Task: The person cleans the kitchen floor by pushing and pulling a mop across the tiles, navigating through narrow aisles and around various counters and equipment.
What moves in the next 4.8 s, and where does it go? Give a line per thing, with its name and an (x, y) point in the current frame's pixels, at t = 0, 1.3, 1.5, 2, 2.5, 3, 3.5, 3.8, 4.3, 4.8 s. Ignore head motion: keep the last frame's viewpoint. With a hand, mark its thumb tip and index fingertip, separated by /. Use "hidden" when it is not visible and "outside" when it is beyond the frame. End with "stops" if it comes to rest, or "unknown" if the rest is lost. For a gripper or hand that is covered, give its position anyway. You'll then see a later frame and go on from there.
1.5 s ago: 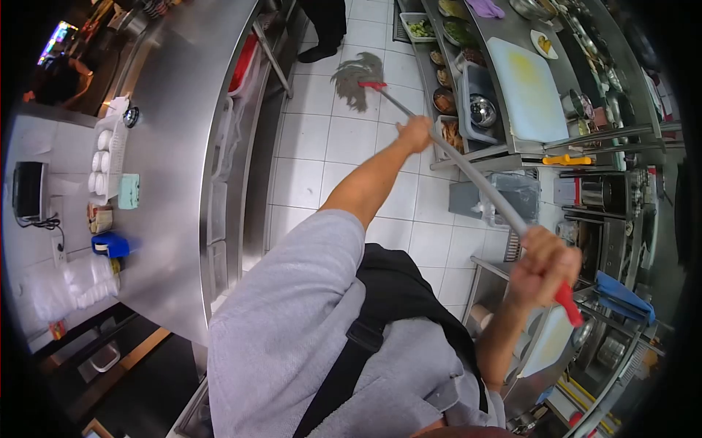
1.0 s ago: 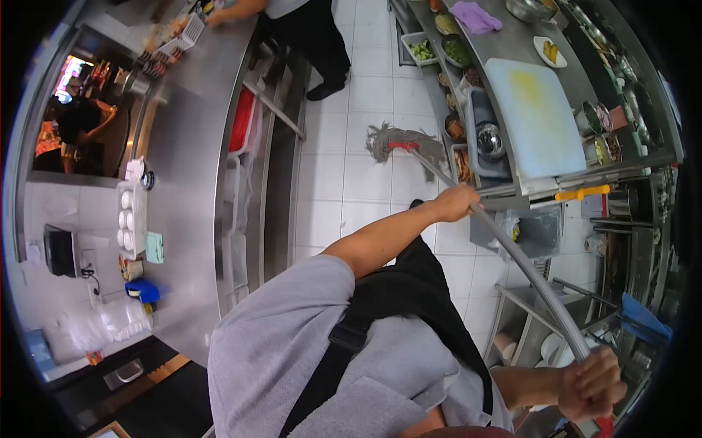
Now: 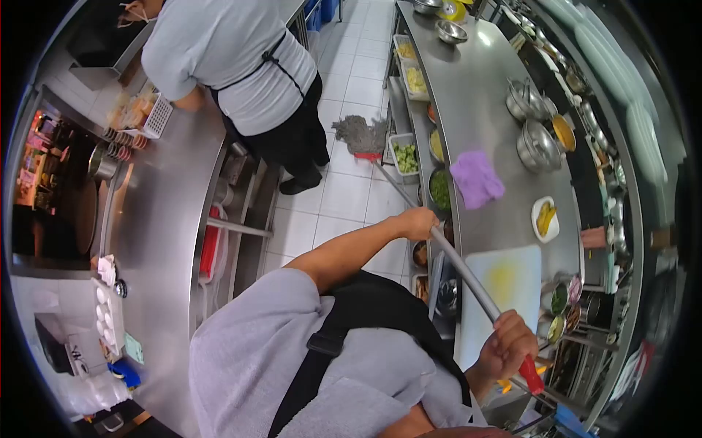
grey string mop with red-tipped handle: (441, 239) (381, 21) (371, 8) outside outside outside outside outside outside outside
left hand: (429, 234)/(430, 231) (381, 41)/(379, 40) (373, 28)/(371, 25) outside/(385, 2) (375, 0)/outside outside outside outside outside outside
right hand: (518, 340)/(505, 349) (411, 2)/(409, 7) outside outside outside outside outside outside outside outside

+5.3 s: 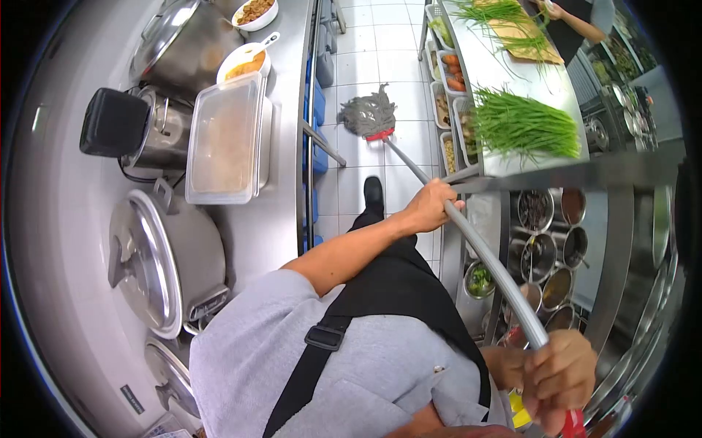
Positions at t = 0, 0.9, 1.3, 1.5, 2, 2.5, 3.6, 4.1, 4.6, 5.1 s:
grey string mop with red-tipped handle: (454, 215) outside outside outside outside outside outside outside outside outside
left hand: (462, 203)/(444, 204) (417, 9)/(408, 17) outside outside outside outside outside outside outside outside
right hand: (545, 417)/(548, 388) outside outside outside outside outside outside outside unknown

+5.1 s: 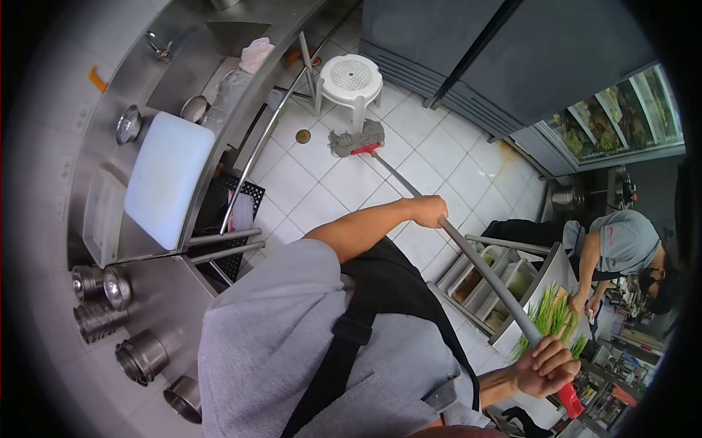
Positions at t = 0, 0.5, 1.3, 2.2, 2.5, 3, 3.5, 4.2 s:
grey string mop with red-tipped handle: (451, 230) (478, 179) (487, 105) (508, 137) (511, 128) (515, 130) (550, 186) (518, 129)
white plastic stool: (350, 84) (376, 53) (390, 15) (339, 53) stops
left hand: (441, 228)/(436, 225) (457, 183)/(453, 180) (462, 130)/(465, 131) (490, 167)/(486, 163) (490, 158)/(492, 160) (483, 150)/(478, 148) (530, 199)/(537, 195) (504, 166)/(488, 155)
right hand: (576, 376)/(555, 375) (598, 285)/(580, 291) (620, 135)/(612, 156) (660, 207)/(651, 237) (662, 189)/(648, 204) (631, 191)/(614, 202) (571, 193)/(564, 195) (660, 176)/(645, 194)

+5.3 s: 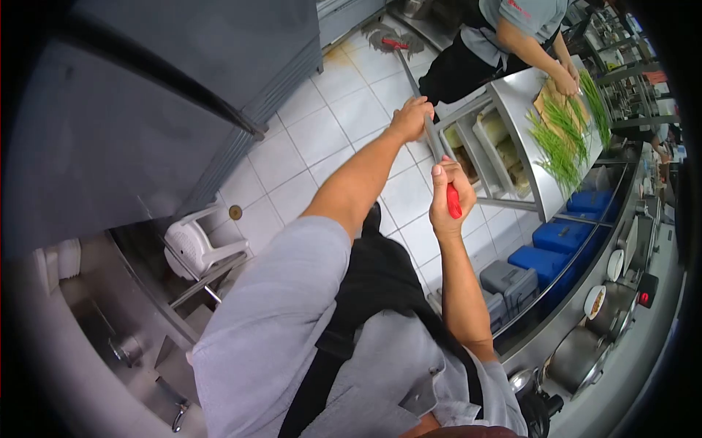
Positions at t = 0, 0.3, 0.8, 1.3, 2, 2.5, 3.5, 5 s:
grey string mop with red-tipped handle: (431, 131) (416, 206) (381, 261) (382, 321) (414, 138) (428, 370) (480, 358) (488, 391)
left hand: (428, 122)/(431, 116) (425, 183)/(416, 178) (404, 217)/(391, 216) (416, 261)/(396, 262) (408, 164)/(421, 150) (427, 345)/(424, 335) (453, 328)/(449, 318) (472, 376)/(469, 369)
right hand: (439, 170)/(440, 181) (477, 389)/(470, 384) outside/(417, 426) outside (401, 211)/(408, 222) outside outside unknown

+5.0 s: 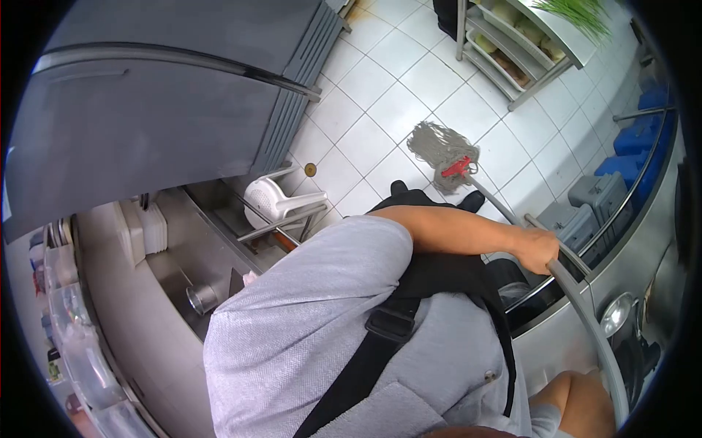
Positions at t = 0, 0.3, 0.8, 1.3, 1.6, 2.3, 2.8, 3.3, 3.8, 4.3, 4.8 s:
grey string mop with red-tipped handle: (560, 274) (457, 197) (361, 180) (386, 179) (347, 160) (527, 252) (574, 227) (599, 301) (584, 210) (520, 122) (478, 90)
left hand: (547, 272)/(541, 262) (460, 196)/(461, 192) (389, 173)/(383, 170) (413, 173)/(401, 170) (385, 156)/(378, 157) (513, 249)/(516, 242) (548, 218)/(545, 207) (572, 285)/(573, 278) (556, 197)/(552, 191) (496, 130)/(485, 123) unknown

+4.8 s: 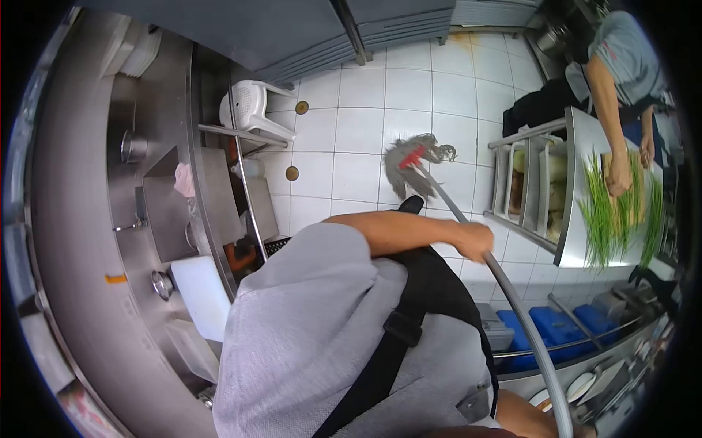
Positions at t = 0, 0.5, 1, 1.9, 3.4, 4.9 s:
grey string mop with red-tipped handle: (475, 218) (471, 173) (588, 293) (498, 329) (564, 350) (512, 379)

